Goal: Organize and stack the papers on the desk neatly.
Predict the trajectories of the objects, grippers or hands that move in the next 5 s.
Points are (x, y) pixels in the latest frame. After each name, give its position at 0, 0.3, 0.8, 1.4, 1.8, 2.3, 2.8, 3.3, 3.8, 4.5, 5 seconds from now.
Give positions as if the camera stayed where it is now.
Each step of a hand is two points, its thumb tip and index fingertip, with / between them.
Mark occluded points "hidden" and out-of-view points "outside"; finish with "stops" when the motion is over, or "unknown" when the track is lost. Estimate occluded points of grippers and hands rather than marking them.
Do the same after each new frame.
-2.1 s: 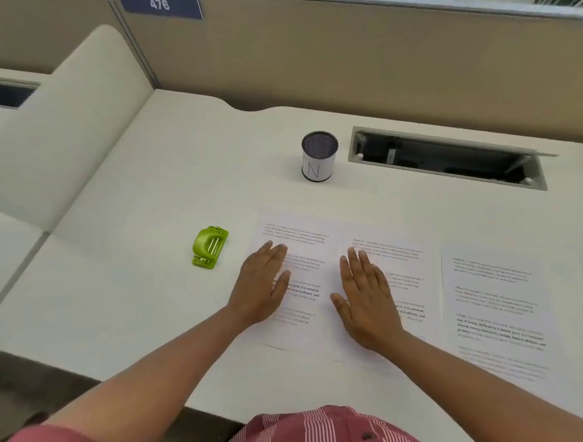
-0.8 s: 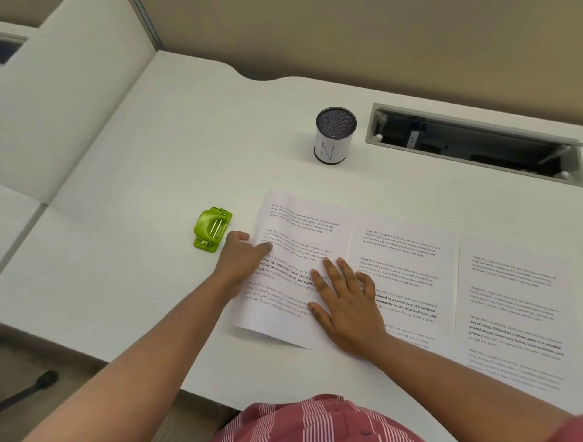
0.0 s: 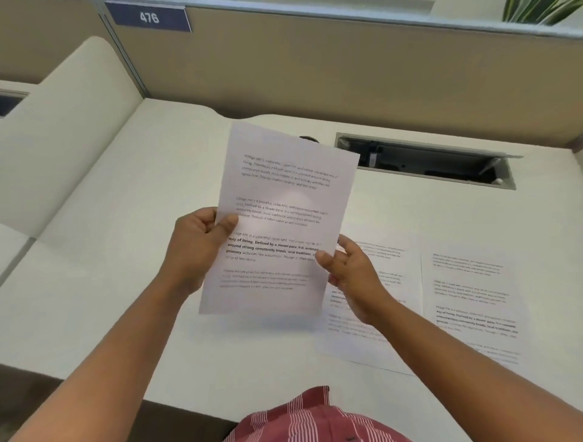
printed paper sheet: (278, 223) (345, 246) (411, 293) (407, 293) (400, 288) (399, 278) (414, 268) hidden hidden hidden hidden
printed paper sheet: (378, 296) (378, 296) (378, 296) (337, 296) (327, 286) (298, 233) (329, 249) (351, 252) (360, 238) (365, 264) (361, 275)
left hand: (237, 217)/(243, 216) (287, 223)/(300, 232) (348, 286)/(325, 271) (343, 296)/(321, 271) (311, 282)/(309, 270) (283, 210)/(294, 213) (295, 229)/(298, 228) (311, 243)/(302, 231) (319, 237)/(320, 222) (312, 276)/(336, 256) (322, 278)/(340, 267)
right hand: (319, 255)/(327, 238) (388, 259)/(380, 254) (456, 304)/(449, 299) (453, 304)/(445, 299) (445, 300)/(436, 293) (442, 292)/(432, 283) (422, 281)/(411, 270) (426, 270)/(400, 263) (410, 278)/(409, 260) (403, 303)/(397, 282) (400, 310)/(393, 291)

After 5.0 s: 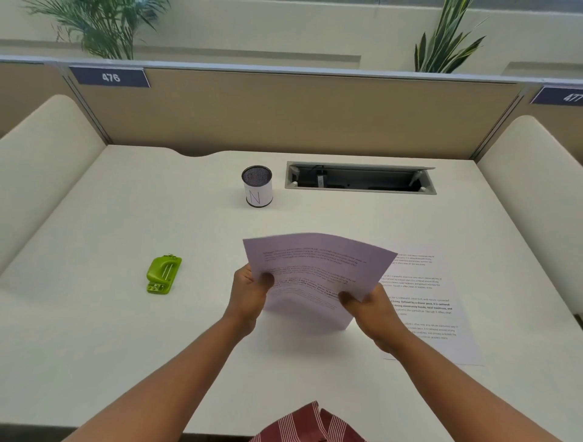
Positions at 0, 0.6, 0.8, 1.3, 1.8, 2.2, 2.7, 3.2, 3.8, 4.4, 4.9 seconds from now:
printed paper sheet: (312, 273) (320, 281) (318, 290) (313, 298) (293, 285) (280, 267) (268, 269) (261, 241) hidden hidden hidden
printed paper sheet: (424, 301) (424, 301) (424, 301) (426, 302) (405, 277) (368, 247) (339, 245) (330, 236) (318, 257) (313, 265) (313, 263)
left hand: (274, 276)/(287, 264) (292, 270)/(297, 270) (293, 276)/(297, 274) (289, 282)/(293, 281) (266, 269)/(269, 268) (268, 255)/(272, 253) (282, 253)/(290, 248) (292, 244)/(290, 236) (291, 249)/(291, 240) (238, 241)/(283, 237) (254, 258)/(279, 260)
right hand: (342, 295)/(331, 277) (402, 288)/(410, 272) (426, 307)/(450, 303) (427, 326)/(453, 319) (433, 286)/(426, 284) (400, 265)/(394, 260) (365, 263)/(359, 252) (355, 265)/(354, 249) (342, 276)/(338, 259) (341, 280)/(333, 267) (339, 287)/(329, 272)

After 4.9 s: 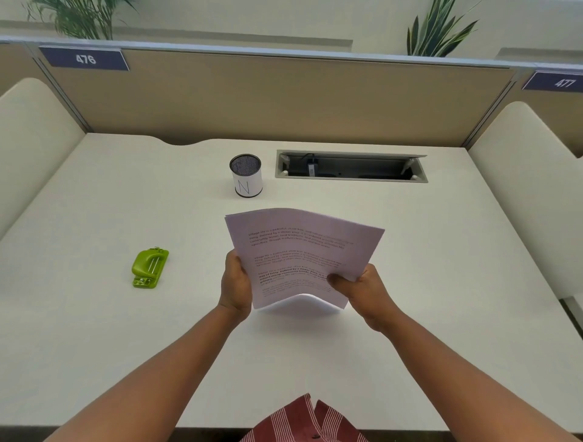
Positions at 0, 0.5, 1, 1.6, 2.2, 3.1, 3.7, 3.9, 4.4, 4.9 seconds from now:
printed paper sheet: (302, 255) (301, 259) (301, 254) (277, 228) (280, 226) (294, 248) stops
left hand: (243, 250)/(269, 251) (243, 248)/(271, 246) (279, 249)/(279, 243) (265, 243)/(259, 232) (262, 244)/(257, 233) (237, 253)/(241, 235) (249, 273)/(258, 260) (253, 270)/(257, 257) (257, 269)/(255, 257) (256, 266)/(253, 257)
right hand: (330, 278)/(320, 263) (324, 279)/(318, 264) (324, 270)/(318, 257) (318, 268)/(317, 247) (318, 264)/(318, 248) (347, 262)/(339, 253) (337, 279)/(333, 267) (336, 279)/(331, 268) (337, 284)/(330, 270) (341, 281)/(335, 270)

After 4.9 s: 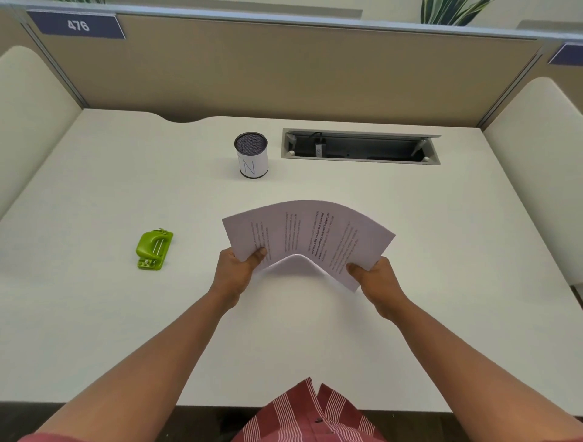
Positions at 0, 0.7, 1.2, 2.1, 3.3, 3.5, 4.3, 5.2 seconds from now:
printed paper sheet: (307, 232) (298, 196) (317, 191) (312, 212) (307, 222) (291, 203) (286, 205) (294, 249)
left hand: (264, 248)/(260, 239) (265, 234)/(259, 223) (288, 241)/(279, 227) (272, 214)/(282, 207) (271, 231)/(277, 225) (260, 224)/(262, 220) (275, 223)/(270, 207) (241, 235)/(245, 226)
right hand: (350, 265)/(345, 253) (346, 251)/(351, 239) (329, 229)/(331, 214) (336, 235)/(329, 224) (334, 251)/(323, 238) (339, 246)/(333, 227) (327, 231)/(327, 215) (346, 247)/(337, 236)

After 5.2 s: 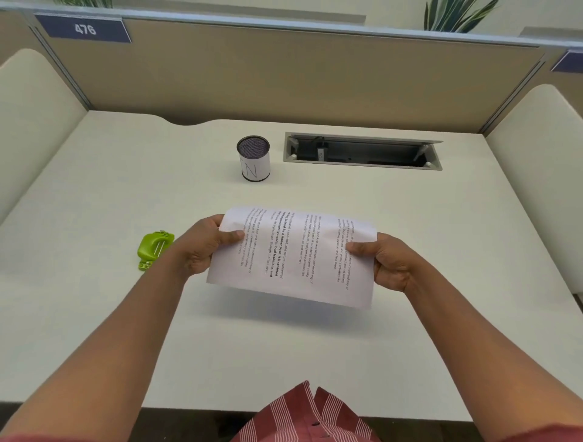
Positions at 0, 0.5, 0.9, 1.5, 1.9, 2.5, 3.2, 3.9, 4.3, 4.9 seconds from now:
printed paper sheet: (294, 253) (298, 257) (303, 222) (300, 226) (299, 226) (300, 228) (289, 205) (319, 211) (307, 215) (305, 225)
left hand: (242, 239)/(246, 229) (250, 257)/(261, 245) (250, 226)/(254, 218) (253, 251)/(258, 243) (255, 254)/(258, 245) (251, 243)/(250, 234) (253, 249)/(250, 234) (245, 238)/(239, 227) (266, 218)/(264, 198) (266, 234)/(273, 222)
right hand: (347, 252)/(338, 241) (347, 262)/(336, 250) (349, 237)/(347, 227) (340, 258)/(336, 251) (339, 266)/(331, 262) (343, 263)/(340, 254) (337, 238)/(337, 229) (335, 236)/(334, 221) (334, 236)/(328, 224) (331, 250)/(322, 244)

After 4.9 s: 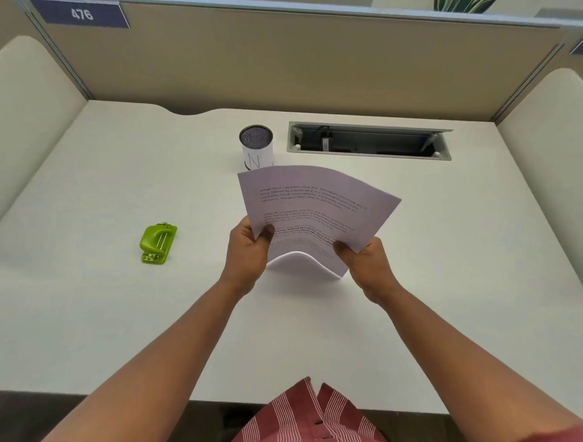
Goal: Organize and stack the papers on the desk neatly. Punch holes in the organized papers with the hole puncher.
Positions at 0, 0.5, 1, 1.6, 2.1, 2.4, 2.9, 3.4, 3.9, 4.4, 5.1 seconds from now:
printed paper sheet: (310, 217) (308, 215) (281, 240) (240, 246) (233, 247) (266, 243) (335, 247) (337, 250) (326, 248) stops
green hole puncher: (159, 243) (159, 243) (159, 243) (154, 242) (152, 243) (196, 237) (273, 241) (278, 243) stops
left hand: (269, 226)/(277, 214) (266, 220)/(274, 211) (245, 238)/(248, 231) (151, 228)/(145, 226) (151, 230)/(144, 242) (191, 225)/(184, 238) (267, 230)/(259, 240) (273, 232)/(265, 244) (274, 232)/(267, 244) stops
right hand: (336, 243)/(327, 236) (335, 235)/(328, 226) (304, 250)/(300, 241) (261, 253)/(258, 245) (254, 250)/(252, 243) (288, 248)/(286, 239) (359, 256)/(355, 248) (360, 257)/(356, 250) (349, 254)/(345, 246) stops

